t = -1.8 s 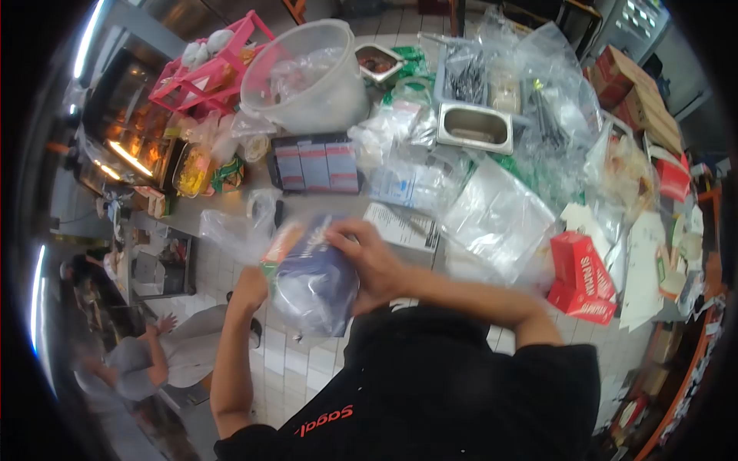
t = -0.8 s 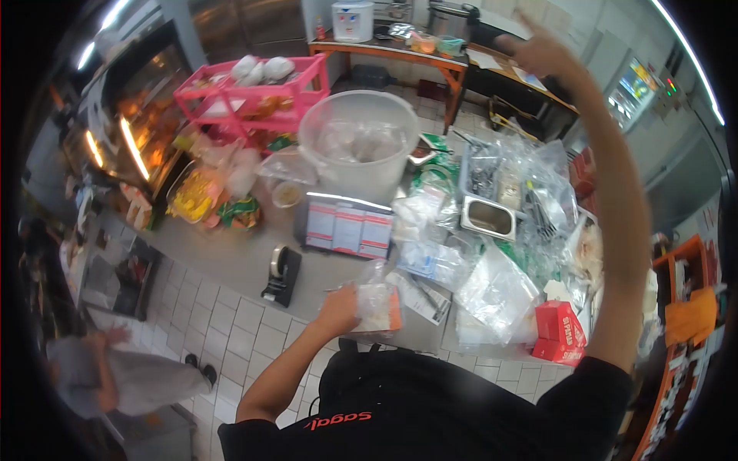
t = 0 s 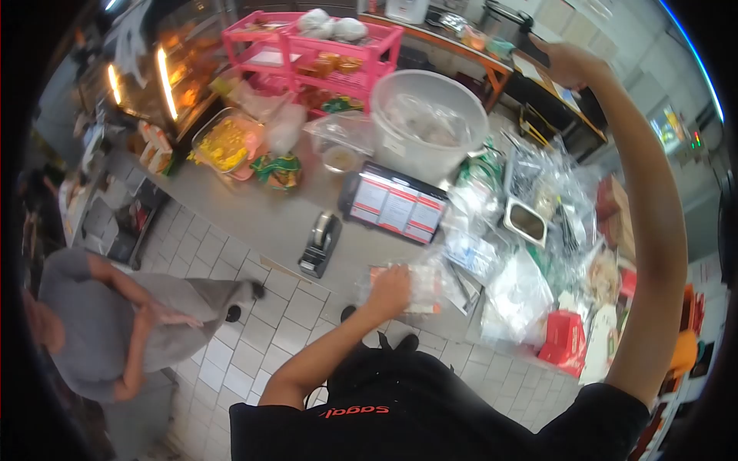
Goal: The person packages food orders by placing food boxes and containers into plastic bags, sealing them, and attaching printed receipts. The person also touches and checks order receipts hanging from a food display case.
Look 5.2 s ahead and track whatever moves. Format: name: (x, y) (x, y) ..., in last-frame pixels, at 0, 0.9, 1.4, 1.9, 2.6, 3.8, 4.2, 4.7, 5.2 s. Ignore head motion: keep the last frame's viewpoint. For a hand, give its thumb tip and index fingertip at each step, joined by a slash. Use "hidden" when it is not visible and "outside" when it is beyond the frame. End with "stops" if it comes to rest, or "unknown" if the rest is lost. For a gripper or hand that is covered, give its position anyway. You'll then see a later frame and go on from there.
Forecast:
orange and white food box in clear plastic bag: (409, 288) (407, 282) (421, 279) (404, 262) (405, 259) (406, 250) (416, 255) stops
left hand: (406, 290)/(406, 282) (389, 287)/(385, 264) (402, 273)/(408, 259) (389, 263)/(390, 250) (401, 262)/(402, 245) (398, 258)/(403, 245) (400, 254)/(407, 242) (407, 251)/(403, 237) (411, 265)/(408, 253)
right hand: (543, 62)/(530, 31) (614, 423)/(618, 424) (491, 340)/(494, 326) (445, 277)/(446, 262) (318, 260)/(315, 263) (523, 217)/(525, 217) (544, 222)/(543, 221) (424, 284)/(426, 282) (414, 276)/(418, 274)

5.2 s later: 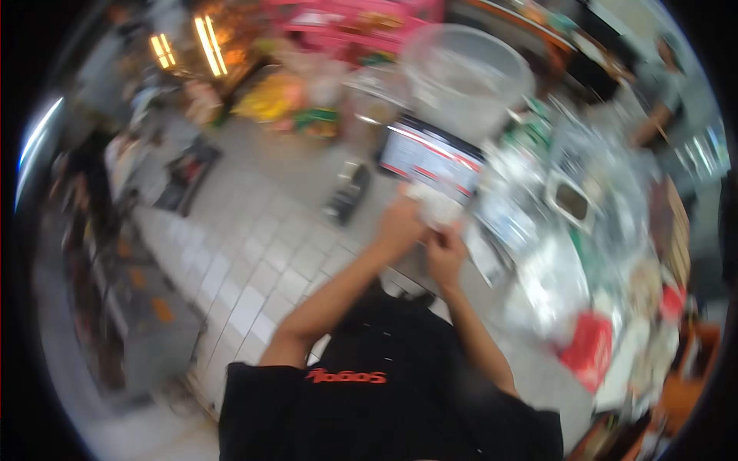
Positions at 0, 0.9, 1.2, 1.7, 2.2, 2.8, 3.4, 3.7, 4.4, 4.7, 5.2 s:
orange and white food box in clear plastic bag: (434, 207) (414, 202) (413, 207) (419, 213) (420, 213) (421, 210) (421, 211) (411, 213) (428, 220) (423, 213) (423, 213)
white printed receipt: (484, 254) (484, 254) (484, 254) (484, 254) (484, 254) (484, 254) (484, 254) (484, 254) (481, 248) (497, 258) (340, 253)
left hand: (430, 219)/(429, 206) (421, 206)/(415, 192) (421, 214)/(421, 200) (416, 216)/(416, 204) (416, 215)/(421, 203) (422, 210)/(416, 200) (420, 215)/(423, 205) (421, 217)/(424, 202) (421, 206)/(409, 187) (445, 279)/(448, 249) (307, 254)/(342, 243)
right hand: (432, 232)/(437, 231) (436, 211)/(438, 208) (433, 214)/(436, 207) (433, 216)/(435, 211) (437, 219)/(439, 214) (436, 217)/(438, 214) (435, 216)/(436, 212) (435, 209)/(433, 211) (488, 252)/(497, 247) (518, 261)/(521, 253) (370, 250)/(383, 233)

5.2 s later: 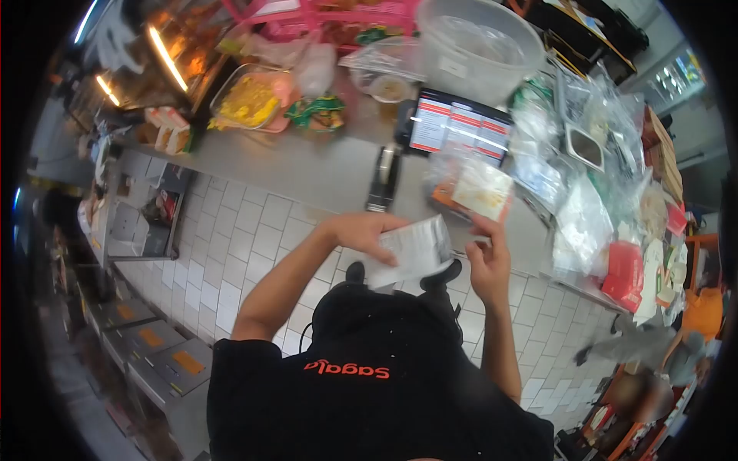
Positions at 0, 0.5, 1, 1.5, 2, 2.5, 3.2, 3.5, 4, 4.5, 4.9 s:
orange and white food box in clear plastic bag: (473, 188) (473, 188) (473, 188) (473, 188) (473, 188) (473, 188) (460, 180) (480, 179) stops
white printed receipt: (409, 252) (351, 248) (341, 243) (355, 259) (425, 253) (467, 219) (456, 227) (462, 223) (469, 219) (452, 225) (452, 225)
left hand: (396, 267)/(425, 243) (343, 250)/(363, 246) (346, 244)/(366, 242) (371, 224)/(379, 229) (399, 208)/(413, 206) (439, 186)/(442, 187) (447, 187)/(426, 184) (449, 186)/(434, 170) (460, 215)/(457, 189) unknown
right hand: (466, 242)/(474, 221) (380, 192)/(389, 203) (352, 253)/(354, 257) (346, 304)/(347, 311) (476, 281)/(477, 281) (506, 221)/(505, 226) (467, 181)/(473, 148) (497, 159)/(511, 143) (471, 224)/(492, 210) unknown

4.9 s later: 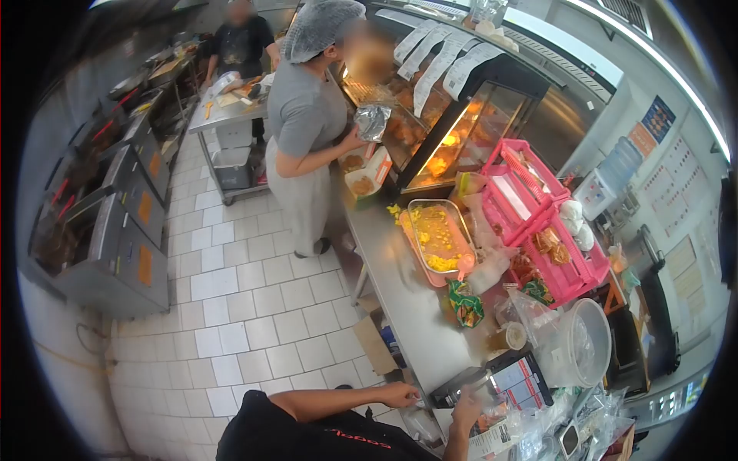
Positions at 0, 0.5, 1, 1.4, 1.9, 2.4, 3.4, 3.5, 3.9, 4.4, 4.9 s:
left hand: (415, 402)/(416, 400) (439, 402)/(433, 404) (438, 400)/(432, 403) (437, 391)/(430, 392) (451, 398)/(445, 396) (428, 151)/(427, 141) (302, 283)/(298, 290) (307, 273)/(303, 279) (299, 284)/(295, 291) (353, 323)/(348, 319) (460, 452)/(465, 442)
right hand: (463, 388)/(463, 396) (459, 394)/(457, 399) (436, 407)/(434, 409) (430, 411)/(429, 411) (434, 422)/(430, 425) (446, 379)/(450, 365) (397, 31)/(403, 15) (396, 27)/(405, 11) (388, 4)/outside (544, 351)/(538, 353) outside

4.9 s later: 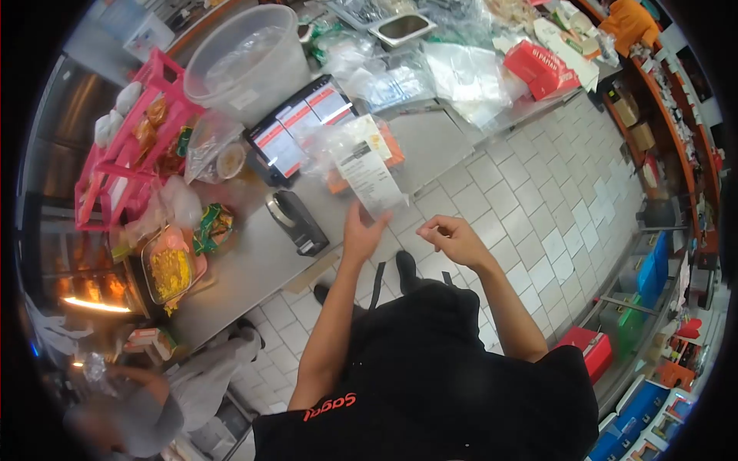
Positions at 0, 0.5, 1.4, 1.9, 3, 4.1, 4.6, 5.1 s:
orange and white food box in clear plastic bag: (360, 152) (360, 152) (367, 145) (472, 124) (576, 78) (619, 43) hidden hidden
white printed receipt: (371, 182) (387, 198) (384, 192) (518, 92) (612, 63) hidden hidden hidden
left hand: (381, 215)/(371, 203) (396, 225)/(405, 226) (360, 131)/(358, 121) (503, 40)/(497, 57) (609, 39)/(602, 44) (647, 36)/(633, 29) (380, 242)/(371, 270) (473, 89)/(472, 81)
right hand: (423, 234)/(422, 236) (425, 263)/(428, 265) (410, 233)/(410, 238) (490, 96)/(478, 90) (618, 97)/(602, 53) (609, 36)/(617, 38) (581, 47)/(583, 48) (562, 37)/(559, 33)

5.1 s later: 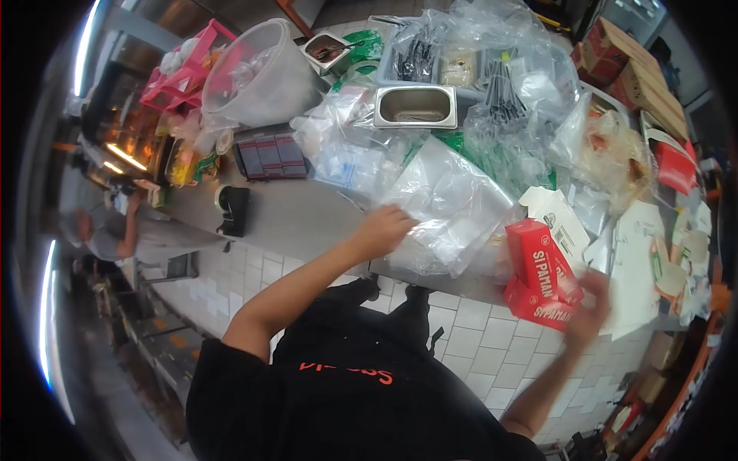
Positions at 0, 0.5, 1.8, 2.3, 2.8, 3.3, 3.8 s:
large clear plastic bag: (447, 202) (450, 199) (373, 168) (463, 119) (321, 149) (216, 225) (183, 226)
small clear plastic bag: hidden hidden hidden (321, 205) (221, 269) (177, 240) (158, 261)
left hand: (405, 232)/(414, 224) (417, 222)/(416, 215) (312, 172)/(330, 159) (326, 147)/(278, 128) (193, 207)/(213, 176) (188, 230)/(195, 224) (151, 230)/(157, 229)
right hand: (573, 287)/(580, 276) (404, 248)/(434, 218) (293, 152)/(307, 158) (435, 76)/(448, 75) (388, 120)/(398, 119) (246, 190)/(254, 192) (161, 229)/(162, 228)

